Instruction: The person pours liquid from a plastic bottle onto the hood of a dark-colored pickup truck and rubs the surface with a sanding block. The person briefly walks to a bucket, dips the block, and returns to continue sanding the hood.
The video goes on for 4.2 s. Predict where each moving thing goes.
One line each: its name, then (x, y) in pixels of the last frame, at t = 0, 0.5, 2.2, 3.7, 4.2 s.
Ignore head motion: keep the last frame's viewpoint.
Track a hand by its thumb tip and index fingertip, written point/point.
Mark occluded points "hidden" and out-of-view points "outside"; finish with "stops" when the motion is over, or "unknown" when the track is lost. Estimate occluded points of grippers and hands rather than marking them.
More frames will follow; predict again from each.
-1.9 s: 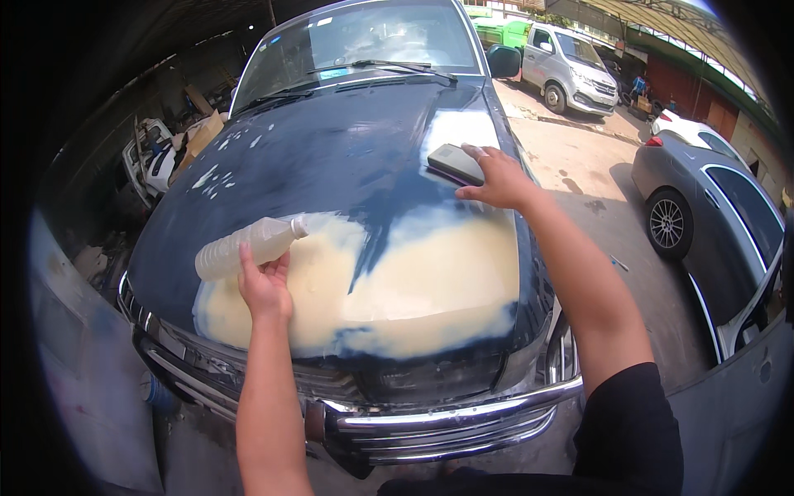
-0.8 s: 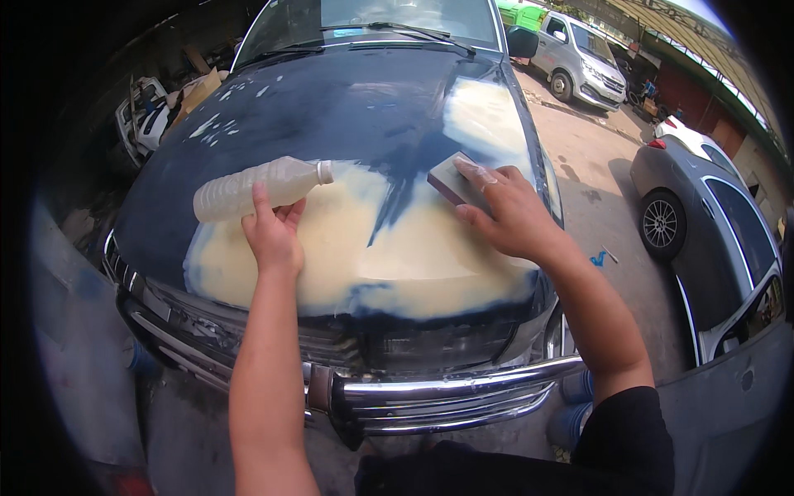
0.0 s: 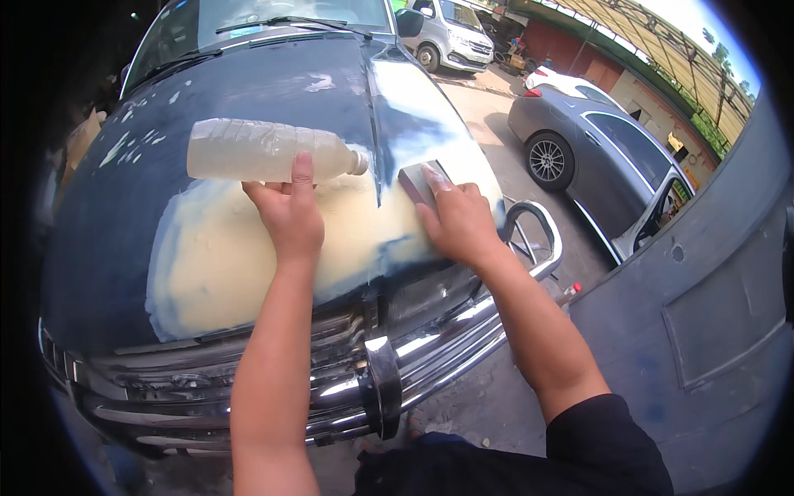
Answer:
clear plastic water bottle: (273, 153) (272, 154) (293, 143) (276, 150) (276, 152)
gray sanding block with purple sandpaper: (427, 186) (423, 190) (432, 156) (399, 217) (409, 198)
left hand: (300, 153)/(259, 151) (302, 156)/(263, 151) (325, 151)/(281, 144) (313, 156)/(268, 150) (312, 158)/(273, 151)
right hand: (422, 213)/(427, 175) (421, 215)/(427, 174) (420, 182)/(437, 150) (385, 241)/(402, 193) (399, 221)/(412, 179)

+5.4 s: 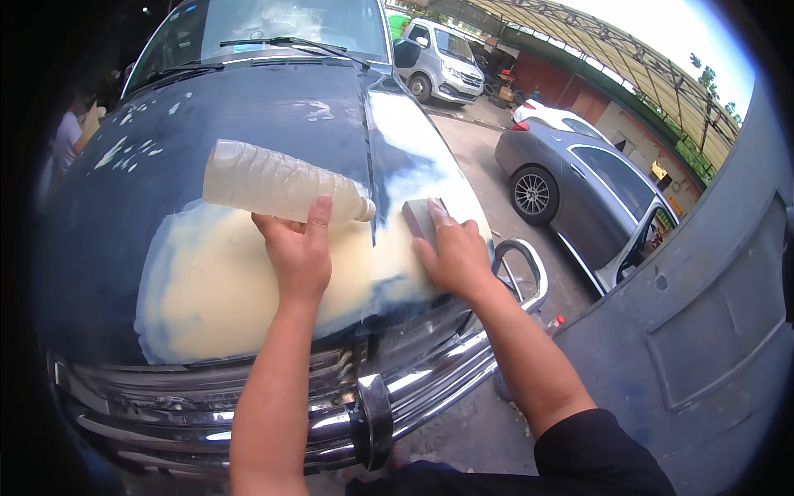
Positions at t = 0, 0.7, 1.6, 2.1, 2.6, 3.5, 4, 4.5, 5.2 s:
clear plastic water bottle: (285, 186) (293, 188) (287, 188) (292, 188) (297, 184) (290, 191) (294, 190) (304, 185) (287, 185)
gray sanding block with purple sandpaper: (427, 222) (433, 213) (414, 228) (413, 211) (426, 194) (441, 221) (457, 211) (447, 192) (415, 216)
right hand: (420, 244)/(436, 203) (424, 237)/(439, 199) (412, 251)/(425, 209) (408, 233)/(420, 198) (418, 220)/(430, 187) (439, 245)/(454, 206) (454, 233)/(469, 201) (438, 216)/(451, 186) (411, 236)/(426, 198)

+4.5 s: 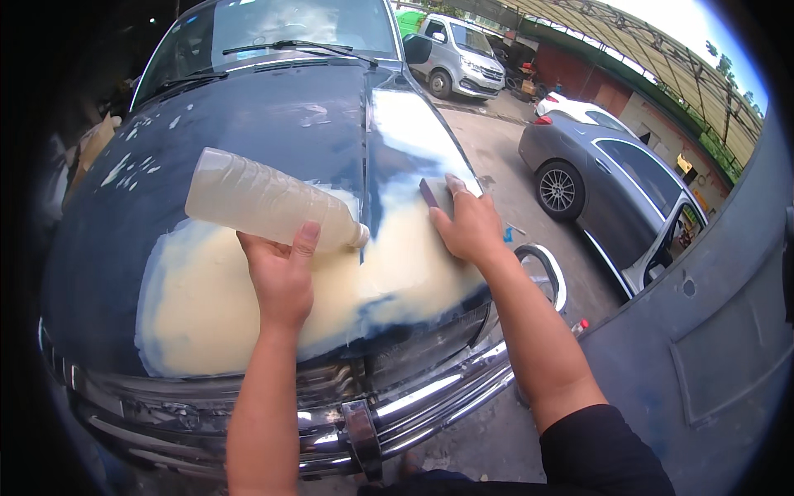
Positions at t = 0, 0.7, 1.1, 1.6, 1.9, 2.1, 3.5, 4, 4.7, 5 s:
clear plastic water bottle: (273, 205) (256, 207) (270, 202) (263, 204) (272, 204) (261, 207) (264, 207) (263, 210) (253, 213) (260, 208)
gray sanding block with purple sandpaper: (440, 197) (403, 226) (405, 188) (393, 204) (411, 192) (402, 218) (460, 206) (459, 218) (401, 240) (402, 241)
right hand: (430, 224)/(445, 189) (399, 248)/(415, 205) (403, 213)/(424, 178) (390, 229)/(412, 190) (398, 222)/(421, 185) (397, 240)/(419, 200) (452, 231)/(473, 198) (449, 241)/(468, 211) (396, 264)/(413, 219) (395, 258)/(413, 216)

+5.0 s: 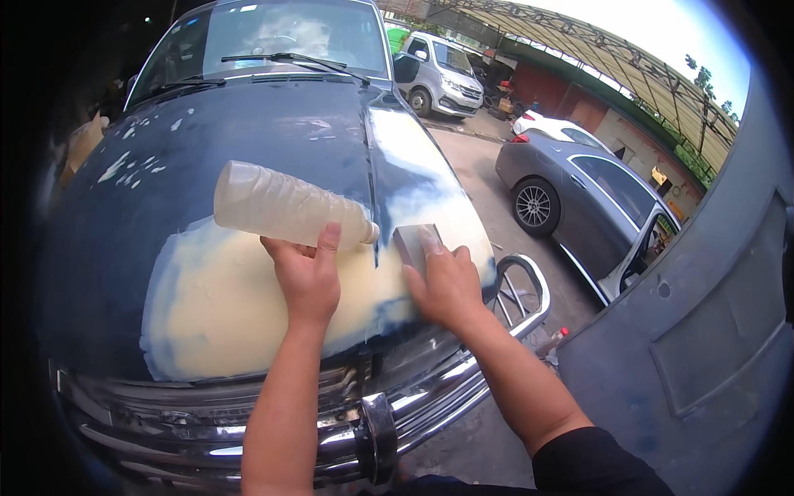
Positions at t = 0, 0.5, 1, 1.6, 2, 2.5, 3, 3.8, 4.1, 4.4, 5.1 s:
clear plastic water bottle: (294, 208) (284, 211) (276, 210) (291, 213) (281, 213) (274, 218) (273, 217) (284, 216) (308, 207) (285, 213) (294, 210)
gray sanding block with purple sandpaper: (418, 248) (404, 261) (397, 267) (420, 243) (428, 267) (449, 257) (472, 239) (420, 273) (449, 201) (401, 264) (425, 232)
left hand: (330, 225)/(284, 204) (324, 226)/(275, 206) (329, 225)/(281, 207) (331, 227)/(278, 203) (307, 224)/(261, 204) (297, 221)/(255, 201) (292, 218)/(254, 201) (319, 225)/(268, 202) (347, 222)/(298, 200) (324, 220)/(277, 206) (337, 220)/(287, 202)
right hand: (411, 264)/(428, 226) (396, 277)/(412, 236) (397, 284)/(413, 241) (419, 264)/(438, 227) (421, 284)/(438, 241) (440, 279)/(455, 239) (460, 262)/(473, 228) (419, 292)/(432, 249) (441, 223)/(460, 201) (392, 292)/(411, 250) (419, 255)/(440, 224)

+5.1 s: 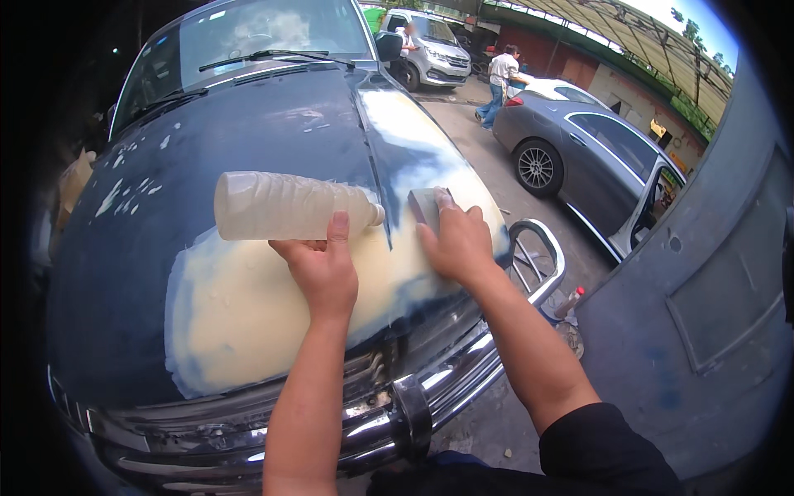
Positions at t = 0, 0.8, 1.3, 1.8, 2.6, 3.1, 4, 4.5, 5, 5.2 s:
clear plastic water bottle: (296, 208) (288, 213) (216, 252) (358, 165) (572, 223) (582, 238) (582, 235) (579, 236) stops
gray sanding block with purple sandpaper: (432, 210) (474, 192) (446, 149) (446, 153) stops
left hand: (342, 212)/(288, 201) (311, 212)/(268, 201) (196, 259)/(218, 240) (411, 210)/(358, 141) (441, 245)/(394, 204) (444, 274)/(416, 225) (490, 239)/(479, 206) (452, 289)/(444, 238) (486, 283)/(494, 250) (469, 303)/(482, 267)
right hand: (428, 233)/(445, 199) (469, 212)/(485, 188) (453, 165)/(454, 129) (450, 209)/(438, 92) (578, 232)/(576, 202) (596, 248)/(588, 215) (589, 245)/(587, 216) (582, 246)/(585, 216) stops

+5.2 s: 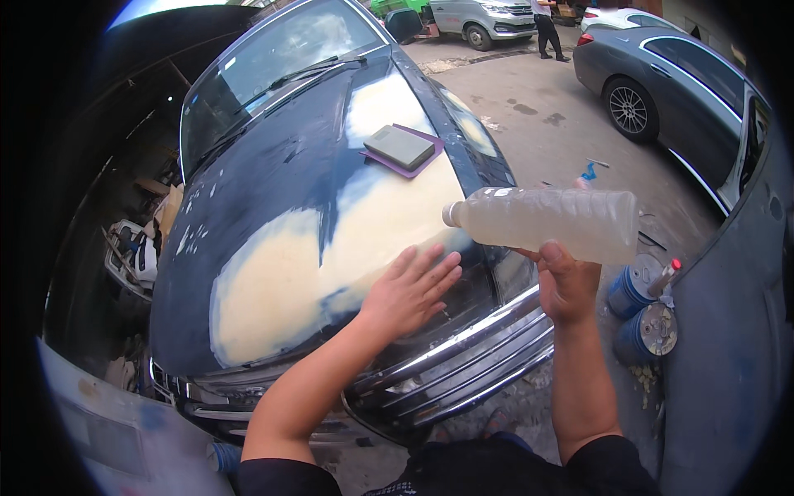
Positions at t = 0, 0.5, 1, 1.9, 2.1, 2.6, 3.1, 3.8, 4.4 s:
clear plastic water bottle: (545, 222) (555, 241) (529, 236) (542, 245) (514, 246) (519, 244) (425, 278) (302, 352) (362, 337)
right hand: (538, 242)/(575, 182) (549, 266)/(584, 198) (519, 266)/(557, 189) (523, 280)/(574, 191) (494, 287)/(545, 186) (507, 281)/(557, 192) (415, 321)/(469, 221) (285, 390)/(337, 302) (340, 382)/(416, 283)

